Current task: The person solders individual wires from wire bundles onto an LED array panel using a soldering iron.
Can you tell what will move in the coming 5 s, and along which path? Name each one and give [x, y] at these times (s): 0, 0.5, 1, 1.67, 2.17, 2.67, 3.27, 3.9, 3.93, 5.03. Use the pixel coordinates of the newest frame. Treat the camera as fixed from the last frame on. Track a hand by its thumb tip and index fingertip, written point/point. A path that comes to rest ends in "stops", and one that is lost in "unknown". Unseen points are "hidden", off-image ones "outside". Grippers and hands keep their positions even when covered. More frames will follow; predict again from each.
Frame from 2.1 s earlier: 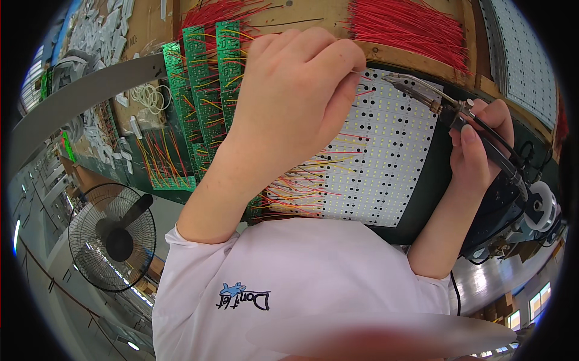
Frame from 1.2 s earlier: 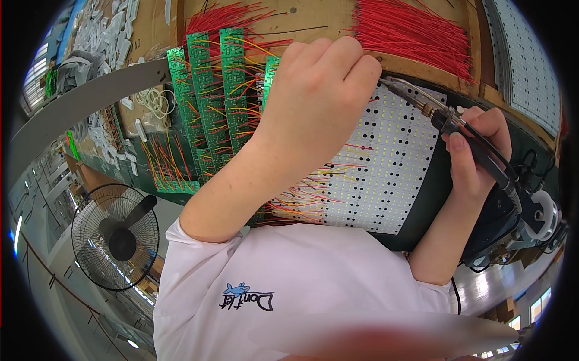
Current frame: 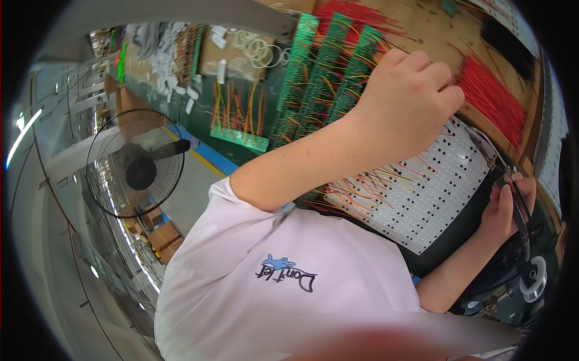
soldering iron with solder feed tube: [502, 171] [506, 163] [508, 169] [514, 169] [514, 168] [513, 170] [500, 176] [492, 176] [492, 176] [496, 182]
green circuit board strip with attached wires: [312, 196] [343, 156] [348, 142] [339, 157] [344, 145] [384, 60] stops
left hand: [436, 107]/[437, 100] [377, 83]/[362, 80] [380, 66]/[364, 62] [399, 90]/[400, 80] [396, 95]/[404, 89] [414, 109]/[420, 104] [430, 120]/[431, 113] [430, 118]/[432, 114] [430, 118]/[431, 114] [428, 128]/[431, 120]
right hand: [503, 185]/[508, 185] [507, 170]/[512, 175] [512, 172]/[514, 176] [515, 173]/[516, 176] [516, 174]/[515, 176] [516, 176]/[515, 178] [500, 179]/[504, 183] [491, 182]/[500, 188] [490, 182]/[499, 188] [501, 188]/[507, 194]

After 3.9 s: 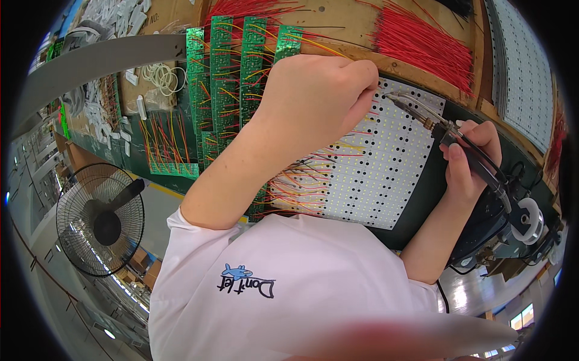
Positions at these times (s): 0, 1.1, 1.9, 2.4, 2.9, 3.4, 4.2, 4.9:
left hand: [363, 91]/[362, 86] [363, 102]/[364, 92] [363, 97]/[363, 89] [361, 97]/[363, 89] [322, 113]/[330, 100] [354, 101]/[353, 95] stops
right hand: [451, 143]/[463, 146] [465, 148]/[474, 151] [450, 147]/[465, 151] [469, 153]/[477, 152] [473, 148]/[479, 144] [461, 153]/[470, 153] [451, 155]/[464, 154] [461, 155]/[472, 154]

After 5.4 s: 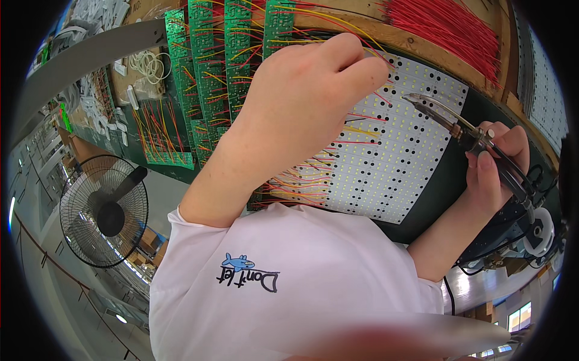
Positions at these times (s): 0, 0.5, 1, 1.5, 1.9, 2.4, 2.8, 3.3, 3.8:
soldering iron with solder feed tube: [474, 141] [468, 144] [466, 140] [481, 132] [483, 126] [482, 128] [476, 140] [471, 141] [467, 144]
left hand: [345, 85]/[365, 82] [353, 81]/[362, 79] [346, 85]/[364, 81] [355, 94]/[371, 84] [301, 110]/[312, 98] [318, 101]/[330, 102] [339, 97]/[353, 95] [330, 99]/[353, 99] [320, 104]/[350, 103]
right hand: [483, 157]/[496, 156] [475, 158]/[491, 156] [469, 154]/[486, 154] [498, 151]/[501, 143] [493, 138]/[494, 131] [492, 140]/[493, 136] [486, 155]/[492, 152] [480, 158]/[490, 153] [473, 160]/[486, 156]

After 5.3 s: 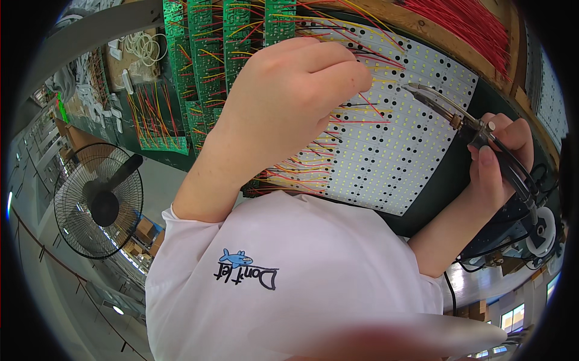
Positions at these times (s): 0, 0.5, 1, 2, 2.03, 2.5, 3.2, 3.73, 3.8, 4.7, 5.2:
soldering iron with solder feed tube: [476, 133] [478, 134] [475, 133] [485, 142] [485, 142] [485, 138] [472, 143] [469, 140] [469, 140] [483, 141] [484, 131]
left hand: [325, 84]/[360, 82] [349, 79]/[368, 77] [350, 77]/[366, 73] [363, 97]/[370, 91] [363, 96]/[369, 90] [362, 93]/[360, 84] [363, 92]/[362, 85] [367, 89]/[364, 82] [368, 89]/[365, 83] [366, 94]/[366, 84] [306, 55]/[311, 40]
right hand: [482, 150]/[498, 151] [485, 149]/[500, 151] [479, 149]/[494, 149] [496, 158]/[504, 157] [495, 158]/[504, 157] [496, 157]/[503, 153] [478, 160]/[494, 156] [476, 156]/[493, 155] [475, 157]/[492, 154] [492, 160]/[503, 154] [501, 155]/[503, 151]

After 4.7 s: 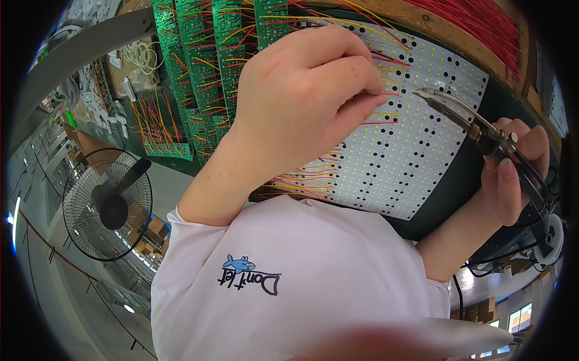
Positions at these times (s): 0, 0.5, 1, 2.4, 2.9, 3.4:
soldering iron with solder feed tube: [494, 144] [495, 133] [494, 133] [488, 139] [484, 136] [501, 140]
left hand: [370, 96]/[368, 86] [303, 57]/[307, 42] [321, 61]/[331, 56] [380, 80]/[386, 74] [377, 80]/[386, 75] [375, 80]/[384, 77]
right hand: [503, 166]/[514, 159] [512, 160]/[514, 154] [510, 153]/[512, 150] [496, 159]/[509, 154] [490, 155]/[506, 153] [508, 159]/[515, 154]

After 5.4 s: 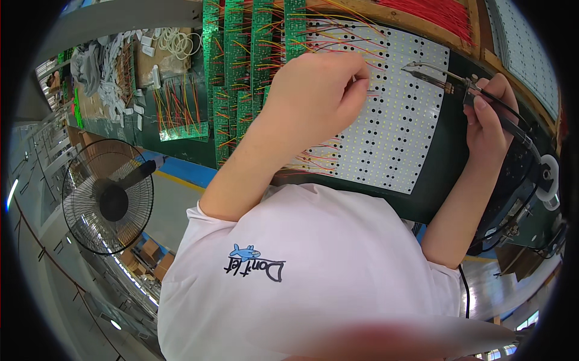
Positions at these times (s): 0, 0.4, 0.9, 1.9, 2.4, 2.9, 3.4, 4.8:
soldering iron with solder feed tube: [469, 94] [460, 98] [451, 98] [461, 102] [454, 105] [452, 106] [458, 108] [457, 100]
left hand: [360, 83]/[357, 78] [361, 80]/[358, 74] [359, 79]/[357, 73] [368, 88]/[367, 80] [369, 82]/[366, 75] [368, 84]/[366, 77] [368, 84]/[367, 76] [373, 70]/[378, 62]
right hand: [477, 95]/[482, 101] [469, 105]/[475, 107] [457, 107]/[469, 110] [472, 109]/[481, 113] [463, 114]/[477, 116] [458, 115]/[474, 115] [467, 117]/[480, 116] [468, 109]/[479, 111]

